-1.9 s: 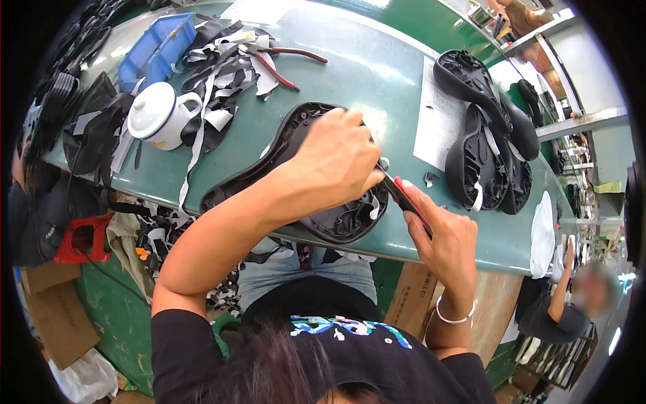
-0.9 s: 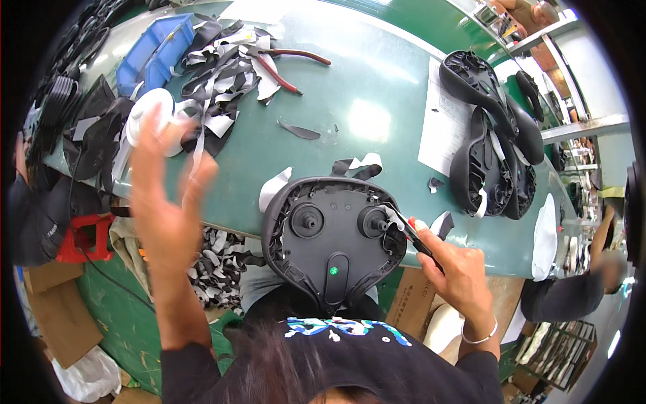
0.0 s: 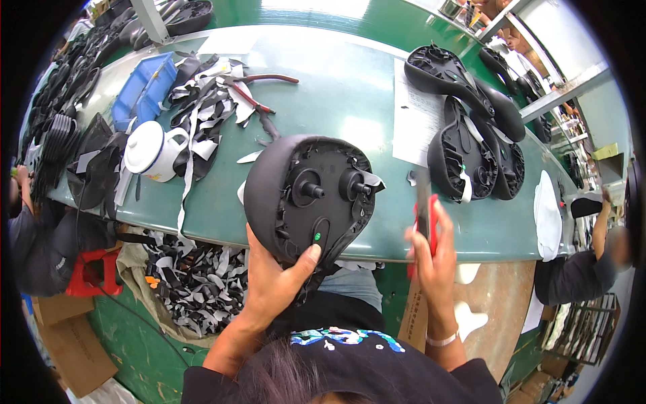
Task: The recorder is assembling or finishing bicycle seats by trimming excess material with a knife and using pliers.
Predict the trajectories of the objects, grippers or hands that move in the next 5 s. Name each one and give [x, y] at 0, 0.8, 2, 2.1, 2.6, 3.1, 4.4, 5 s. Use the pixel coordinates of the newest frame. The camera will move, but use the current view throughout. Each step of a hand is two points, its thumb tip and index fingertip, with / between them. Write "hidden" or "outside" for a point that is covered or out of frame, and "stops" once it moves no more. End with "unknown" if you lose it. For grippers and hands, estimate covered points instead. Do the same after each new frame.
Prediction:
red utility knife: [424, 217] [445, 183] [451, 87] [432, 80] [387, 189] [384, 207] [376, 189] [380, 209]
black bicycle saddle: [311, 207] [333, 206] [293, 3] [283, 13] stops
black bicycle saddle: [442, 74] [442, 74] [442, 74] [438, 71] [310, 198] [306, 193] [302, 211] [304, 188]
left hand: [314, 250]/[279, 207] [302, 212]/[310, 178] [356, 187]/[361, 155] [331, 237]/[343, 232] [289, 139]/[299, 144] [297, 129]/[295, 132] [336, 151]/[330, 159] [311, 107]/[300, 109]
right hand: [413, 235]/[433, 201] [437, 192]/[448, 177] [437, 88]/[445, 78] [419, 79]/[426, 74] [376, 209]/[376, 182] [398, 236]/[386, 202] [394, 215]/[387, 181] [389, 222]/[383, 186]

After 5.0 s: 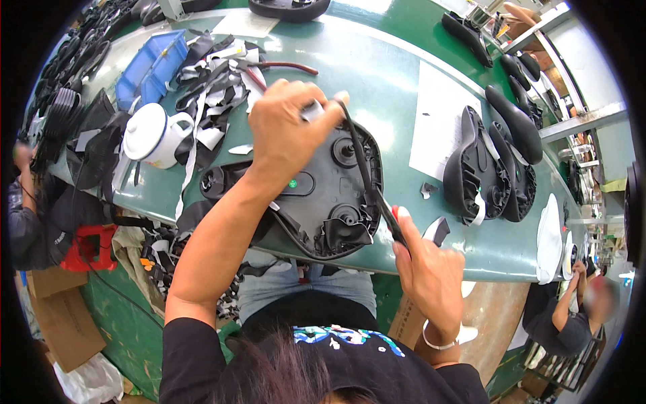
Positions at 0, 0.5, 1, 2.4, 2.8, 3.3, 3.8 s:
red utility knife: [392, 222] [408, 211] [418, 253] [398, 232] [427, 222] [460, 40] [400, 1]
black bicycle saddle: [315, 192] [326, 251] [326, 251] [332, 175] [346, 190] outside outside
black bicycle saddle: [466, 36] [466, 36] [466, 36] [466, 36] [466, 36] [466, 36] outside
black and white trim strip: [351, 131] [244, 217] [404, 214] hidden hidden hidden hidden
left hand: [331, 105]/[318, 105] [155, 180]/[188, 226] [383, 205]/[380, 210] [373, 203]/[364, 208] [333, 133]/[312, 133] [357, 84]/[351, 87] [366, 108]/[360, 109]
right hand: [399, 237]/[398, 199] [427, 233]/[409, 207] [430, 280]/[427, 250] [400, 264]/[406, 226] [404, 241]/[416, 223] [447, 47]/[452, 43] outside

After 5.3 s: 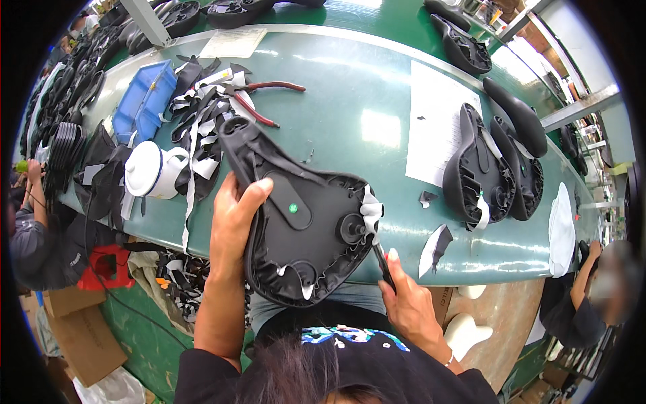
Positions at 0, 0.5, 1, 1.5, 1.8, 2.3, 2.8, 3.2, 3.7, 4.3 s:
red utility knife: [385, 267] [443, 159] [389, 221] [379, 193] [394, 201] [402, 252] [412, 283] [389, 312] [507, 94] [435, 28]
black bicycle saddle: [301, 222] [303, 236] [310, 246] [314, 213] [315, 210] [336, 265] [336, 265] [336, 265] [322, 71] [289, 12]
black bicycle saddle: [462, 48] [462, 48] [462, 48] [462, 48] [462, 48] [462, 48] [462, 48] [462, 48] [462, 48] [387, 21]
black and white trim strip: [370, 212] [395, 204] [340, 174] [339, 166] [279, 157] [150, 179] [329, 153] [205, 174] [252, 142] [288, 122]
left hand: [266, 179]/[266, 167] [267, 209]/[229, 177] [357, 188]/[342, 197] [317, 156]/[323, 142] [265, 128]/[295, 141] [171, 175]/[185, 175] [284, 76]/[304, 95] [154, 140]/[162, 139] [272, 67]/[292, 73] [349, 91]/[345, 91]
right hand: [383, 282]/[394, 246] [405, 178]/[420, 143] [400, 249]/[398, 212] [391, 224]/[391, 188] [407, 223]/[390, 191] [419, 273]/[407, 238] [409, 305]/[418, 273] [387, 326]/[404, 293] [477, 102]/[486, 92] [428, 34]/[431, 26]

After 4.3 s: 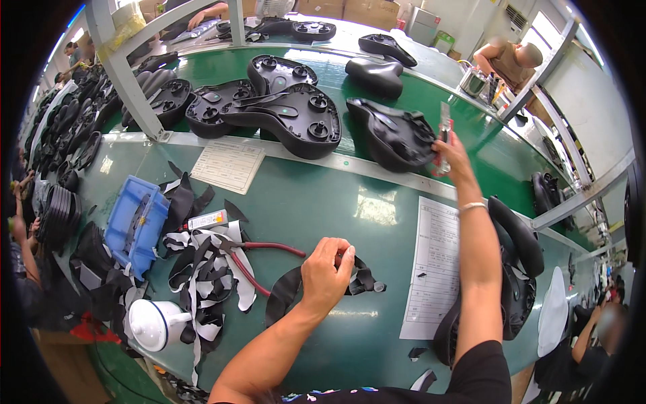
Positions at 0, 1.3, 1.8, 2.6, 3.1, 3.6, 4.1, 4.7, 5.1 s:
red utility knife: [444, 136] [346, 334] [415, 378] [415, 392] [375, 382] [376, 392] [382, 387] [398, 368] [408, 380]
black bicycle saddle: [396, 136] [448, 207] stops
black bicycle saddle: [376, 76] [381, 229] [325, 354] [298, 395] outside outside [322, 390] [323, 400] [332, 399]
black and white trim strip: hidden hidden hidden [365, 375] [340, 382] [331, 374] [324, 322] stops
left hand: [352, 249]/[347, 247] [331, 234]/[351, 233] [310, 336]/[313, 318] [264, 379]/[267, 357] [346, 389]/[343, 381] [292, 367]/[304, 379] [319, 351]/[303, 341] [328, 361]/[317, 348] [368, 375]/[369, 372]
right hand: [436, 145]/[439, 132] [390, 319]/[378, 311] [403, 388]/[416, 370] [387, 403]/[409, 380] [382, 396]/[391, 376] outside/[381, 388] outside/[389, 391] [378, 385]/[392, 355] [394, 388]/[410, 366]

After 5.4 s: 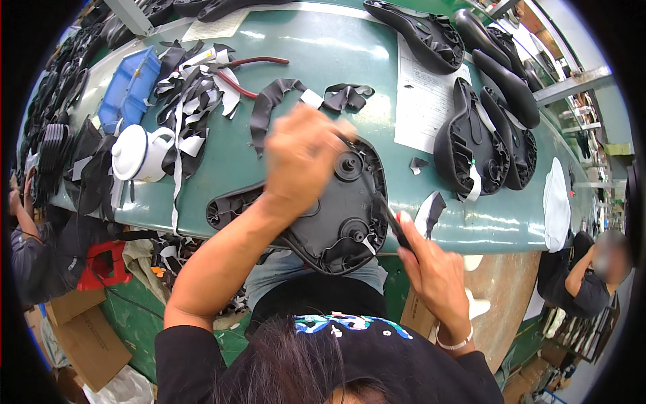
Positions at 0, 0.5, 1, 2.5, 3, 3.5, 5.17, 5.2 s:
red utility knife: [396, 227] [391, 175] [390, 187] [425, 5] [477, 14] [417, 183] [380, 188] [380, 193]
black bicycle saddle: [321, 207] [307, 222] [294, 227] outside outside outside hidden hidden
black bicycle saddle: hidden hidden hidden [450, 15] outside [307, 161] [302, 191] [304, 191]
black and white trim strip: hidden hidden hidden hidden hidden hidden [314, 127] [288, 119]
left hand: [332, 138]/[330, 140] [215, 156]/[256, 204] [326, 155]/[314, 164] [350, 93]/[342, 93] [337, 60]/[335, 61] [276, 114]/[282, 112] [321, 121]/[328, 138] [315, 113]/[325, 128]
right hand: [403, 251]/[401, 215] [406, 201]/[381, 174] [401, 207]/[377, 169] outside/[434, 5] [457, 17]/[466, 4] [393, 214]/[401, 165] [394, 212]/[384, 172] [392, 215]/[384, 174]

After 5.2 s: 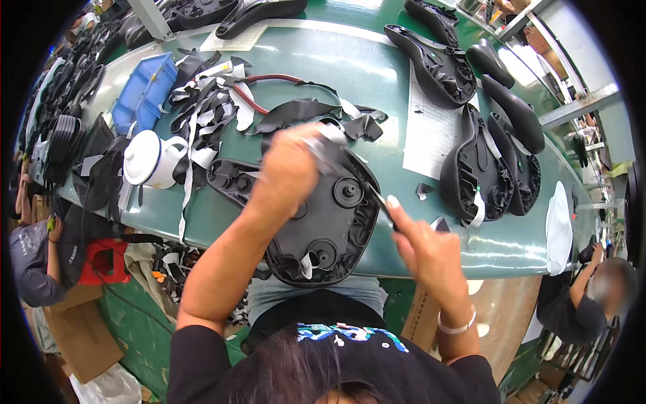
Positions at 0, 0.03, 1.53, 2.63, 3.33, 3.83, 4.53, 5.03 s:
red utility knife: [387, 212] [386, 217] [414, 240] [389, 300] [469, 105] [369, 7] [432, 23] [505, 68]
black bicycle saddle: [311, 212] [313, 212] [322, 209] [356, 264] [319, 147] outside outside outside
black bicycle saddle: [434, 18] [434, 18] [434, 18] [434, 18] [434, 18] outside [313, 13] outside
black bicycle saddle: [490, 63] [490, 63] [490, 63] [490, 63] [490, 63] [490, 63] [394, 3] [450, 46]
black and white trim strip: [325, 149] [300, 140] [319, 117] [319, 117] hidden hidden hidden hidden
left hand: [334, 145]/[339, 161] [328, 137]/[337, 152] [225, 198]/[219, 178] [386, 302]/[322, 251] [268, 134]/[277, 121] [354, 100]/[347, 93] [362, 99]/[323, 55] [356, 92]/[318, 51]
right hand: [399, 236]/[391, 197] [397, 239]/[391, 199] [427, 266]/[423, 233] [384, 300]/[395, 268] [459, 118]/[471, 114] [349, 12]/[368, 10] [425, 10]/[426, 17] [486, 66]/[489, 61]

